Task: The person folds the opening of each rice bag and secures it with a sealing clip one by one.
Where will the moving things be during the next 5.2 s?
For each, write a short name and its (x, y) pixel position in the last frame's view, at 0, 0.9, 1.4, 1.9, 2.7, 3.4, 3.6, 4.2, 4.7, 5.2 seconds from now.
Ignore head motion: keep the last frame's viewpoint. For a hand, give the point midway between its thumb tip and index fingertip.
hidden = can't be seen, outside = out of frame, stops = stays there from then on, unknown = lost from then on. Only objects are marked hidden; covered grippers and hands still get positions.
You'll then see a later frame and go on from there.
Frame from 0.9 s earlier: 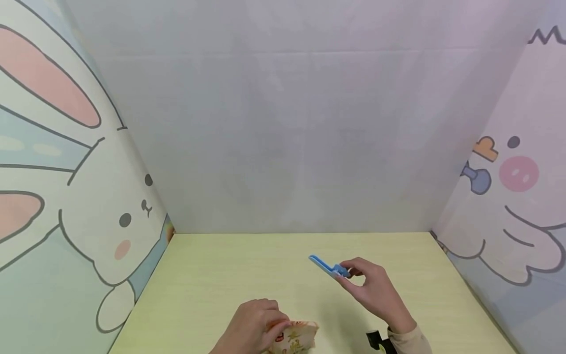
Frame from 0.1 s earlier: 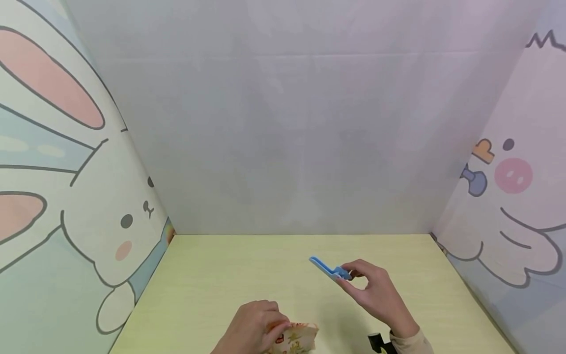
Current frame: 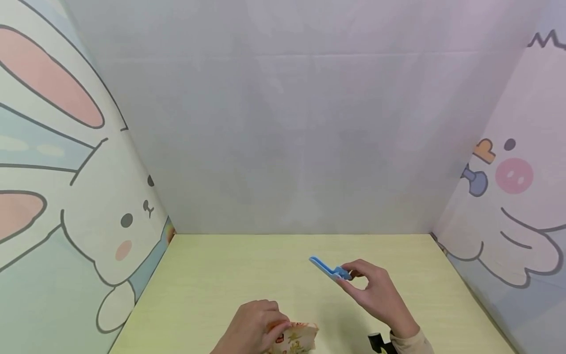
blue sealing clip: (331, 269) (327, 270) (326, 278) (321, 283) (314, 297) (316, 306) (315, 309) stops
right hand: (338, 280) (337, 281) (336, 286) (332, 291) (325, 305) (327, 315) stops

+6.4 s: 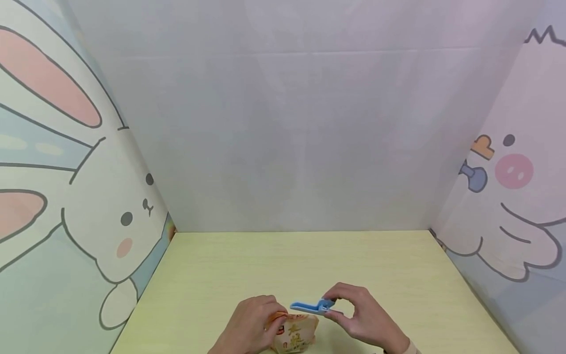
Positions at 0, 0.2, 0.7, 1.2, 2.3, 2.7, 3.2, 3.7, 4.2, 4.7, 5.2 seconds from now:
blue sealing clip: (313, 308) (312, 308) (310, 311) (308, 313) (307, 313) (306, 314) (304, 315) (306, 315) (304, 316) (300, 313) hidden
right hand: (324, 314) (323, 315) (322, 317) (320, 318) (319, 318) (317, 318) (315, 319) (318, 323) (317, 323) (311, 320) unknown

